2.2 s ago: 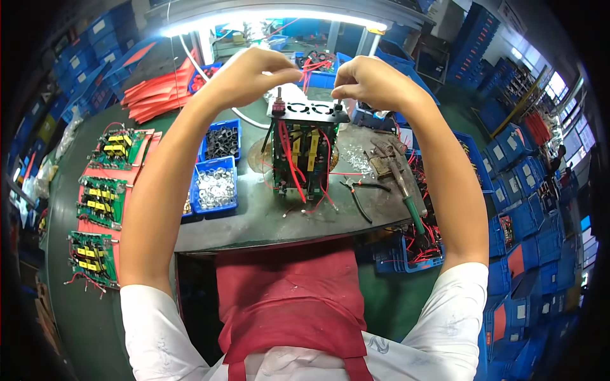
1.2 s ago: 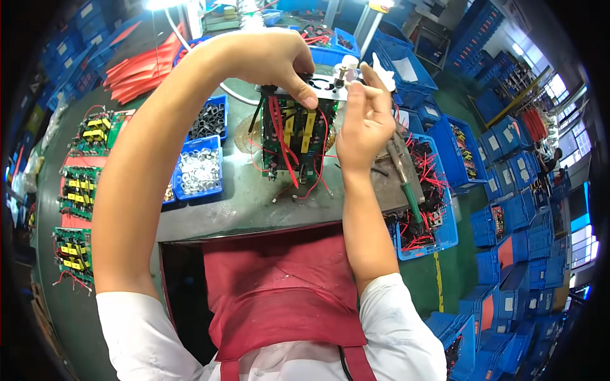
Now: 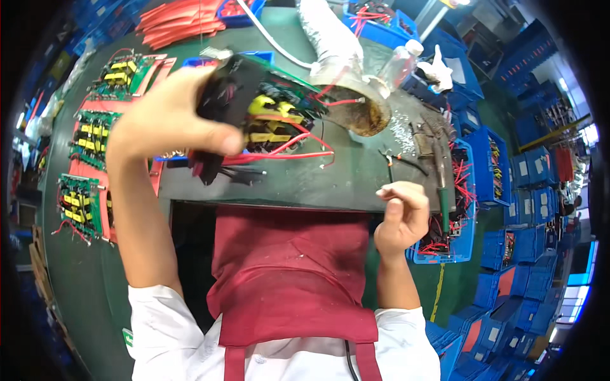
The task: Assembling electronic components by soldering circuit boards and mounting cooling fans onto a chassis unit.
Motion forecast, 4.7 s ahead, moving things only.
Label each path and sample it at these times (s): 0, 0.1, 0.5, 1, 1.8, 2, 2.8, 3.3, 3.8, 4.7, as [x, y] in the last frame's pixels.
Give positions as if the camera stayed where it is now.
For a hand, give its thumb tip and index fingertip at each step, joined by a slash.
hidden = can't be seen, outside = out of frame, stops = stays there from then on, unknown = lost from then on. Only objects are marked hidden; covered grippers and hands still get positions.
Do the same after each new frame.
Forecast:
green circuit board with black fan panel: [259, 114] [243, 139] [271, 189] [289, 198] [299, 203] [301, 203] [305, 165] [307, 165] [299, 166] [299, 166]
green-handled soldering iron: [441, 181] [441, 181] [441, 181] [441, 181] [441, 181] [441, 181] [441, 181] [441, 181] [458, 194] [381, 193]
thin silver solder wire: hidden hidden [220, 116] [220, 116] [220, 116] [220, 116] [220, 116] [220, 116] [220, 116] [241, 131]
left hand: [241, 149]/[229, 106] [217, 182]/[208, 135] [239, 229]/[244, 201] [271, 239]/[270, 210] [285, 258]/[275, 218] [285, 258]/[273, 217] [275, 191]/[295, 186] [276, 194]/[297, 184] [236, 152]/[244, 139] [270, 174]/[274, 171]
right hand: [393, 199]/[394, 189] [359, 202]/[361, 197] [331, 199]/[333, 196] [301, 199]/[301, 189] [307, 213]/[301, 204] [307, 214]/[301, 204] [418, 211]/[414, 213] [438, 209]/[424, 210] [449, 216]/[436, 204] [398, 187]/[377, 185]

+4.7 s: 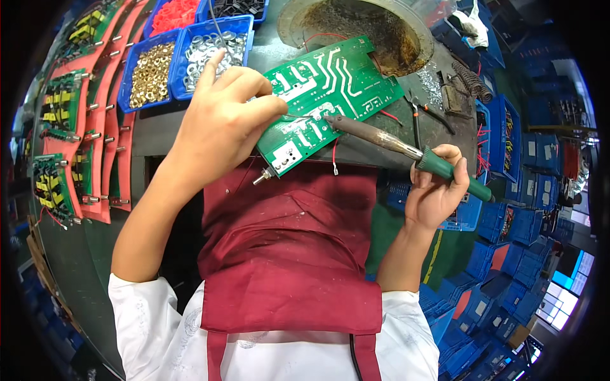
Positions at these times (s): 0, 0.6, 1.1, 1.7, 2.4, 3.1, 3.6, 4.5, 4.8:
green-handled soldering iron: [405, 150] [400, 137] [398, 131] [398, 130] [399, 130] [398, 122] [398, 130] [400, 141] [400, 139]
thin silver solder wire: [221, 46] [230, 50] [234, 51] [239, 53] [245, 53] [228, 53] [190, 62] [255, 60] [247, 59]
right hand: [466, 159]/[438, 150] [457, 137]/[428, 134] [454, 129]/[427, 127] [451, 126]/[423, 123] [447, 126]/[422, 122] [442, 119]/[419, 112] [440, 131]/[420, 122] [445, 146]/[421, 136] [445, 144]/[424, 133]

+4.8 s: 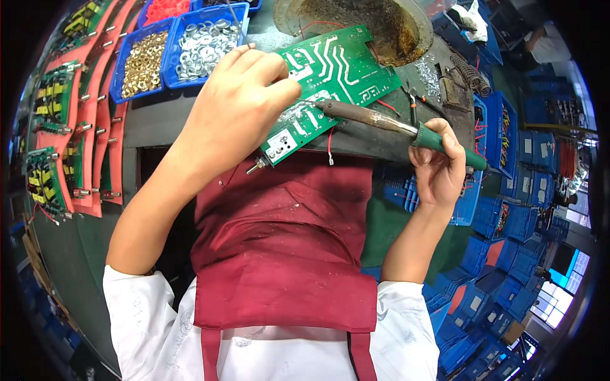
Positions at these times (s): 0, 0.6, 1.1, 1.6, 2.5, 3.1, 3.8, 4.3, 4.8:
green circuit board with black fan panel: [312, 91] [312, 91] [312, 91] [312, 91] [311, 87] [324, 89] [351, 110] hidden [48, 284]
green-handled soldering iron: [401, 128] [403, 133] [464, 137] [469, 141] stops
black-handled wire cutters: [419, 105] [419, 105] [419, 105] [419, 105] [348, 125] [376, 123] [427, 125] [437, 113] [437, 113]
thin silver solder wire: [243, 36] [122, 38] [127, 36] [145, 28] [156, 29] stops
left hand: [284, 99]/[287, 94] [186, 45]/[183, 38] [191, 55]/[188, 50] [204, 57]/[203, 45] [307, 150]/[309, 102] [309, 148]/[312, 72] [290, 184]/[333, 109] unknown
right hand: [449, 133]/[427, 121] [459, 144]/[437, 130] [489, 187]/[478, 160] [431, 133]/[458, 114] [347, 151]/[376, 112] [379, 138]/[379, 131] [432, 157]/[460, 133] [366, 97]/[383, 69] [402, 114]/[421, 121]

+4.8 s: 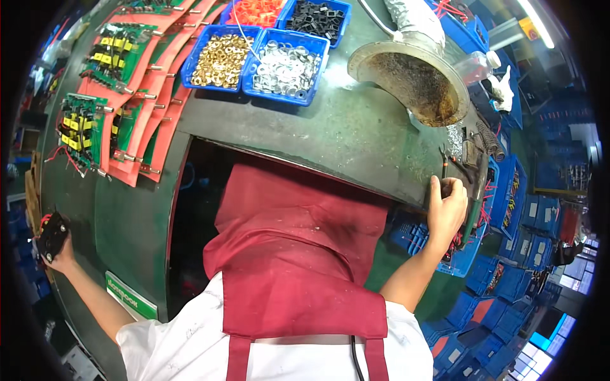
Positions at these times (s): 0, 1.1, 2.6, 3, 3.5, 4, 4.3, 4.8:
green circuit board with black fan panel: [52, 238] [53, 275] stops
green circuit board with yellow transformers: [81, 130] [70, 119] [421, 103] [455, 111] [451, 109] [443, 105] stops
left hand: [42, 240]/[43, 221] [70, 130]/[58, 145] [331, 203]/[306, 128] [477, 190]/[485, 93] [496, 192]/[503, 127] [479, 81]/[469, 41] outside outside
right hand: [436, 178]/[447, 184] [378, 179]/[382, 187] [435, 173]/[421, 161] [527, 198]/[511, 182] [526, 207]/[505, 174] [530, 248]/[532, 247] [365, 170]/[376, 141] [292, 4]/[296, 2]

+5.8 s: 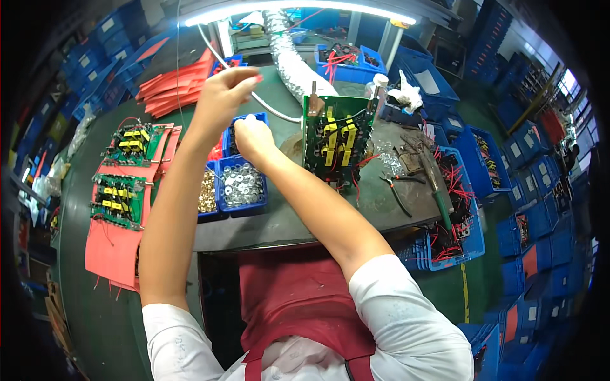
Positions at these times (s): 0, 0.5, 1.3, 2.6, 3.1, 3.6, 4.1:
black dual-fan panel with red wires: hidden hidden hidden [482, 225] [526, 215] [544, 240] [354, 272]
small red plastic insulator: [259, 78] [316, 92] [306, 97] stops
small black plastic insulator: hidden [256, 167] [371, 101] hidden hidden hidden hidden
left hand: [256, 82]/[260, 76] [316, 97]/[313, 92] [318, 196]/[315, 186] [402, 217]/[399, 210] [405, 226]/[403, 218] [448, 236]/[445, 236] [316, 314]/[325, 311]
right hand: [241, 133]/[242, 132] [271, 167]/[260, 162] [390, 106]/[385, 77] [475, 228]/[474, 228] [523, 226]/[525, 220] [546, 261]/[550, 254] [403, 281]/[391, 276]

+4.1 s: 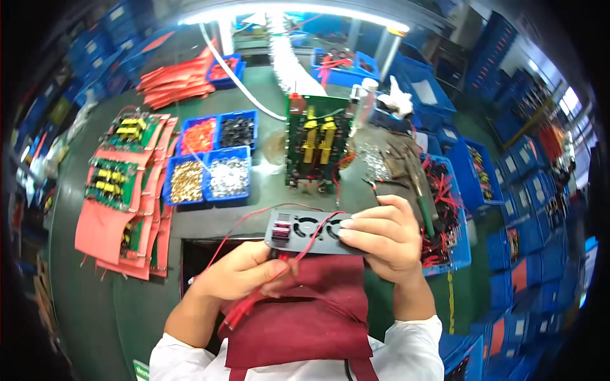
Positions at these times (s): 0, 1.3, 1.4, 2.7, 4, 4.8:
green circuit board with yellow transformers: [317, 140] [317, 140] [317, 140] [317, 140] [330, 142] [342, 151]
black dual-fan panel with red wires: [316, 231] [266, 199] [268, 200] [280, 192] [343, 102] [349, 106]
left hand: [284, 267]/[293, 268] [259, 198]/[275, 198] [262, 200]/[277, 200] [292, 194]/[289, 177] [329, 100]/[333, 95] [327, 121]/[333, 105]
right hand: [358, 242]/[345, 234] [279, 195]/[280, 191] [281, 194]/[282, 191] [301, 200]/[296, 196] [335, 160]/[323, 171] [330, 179]/[324, 181]

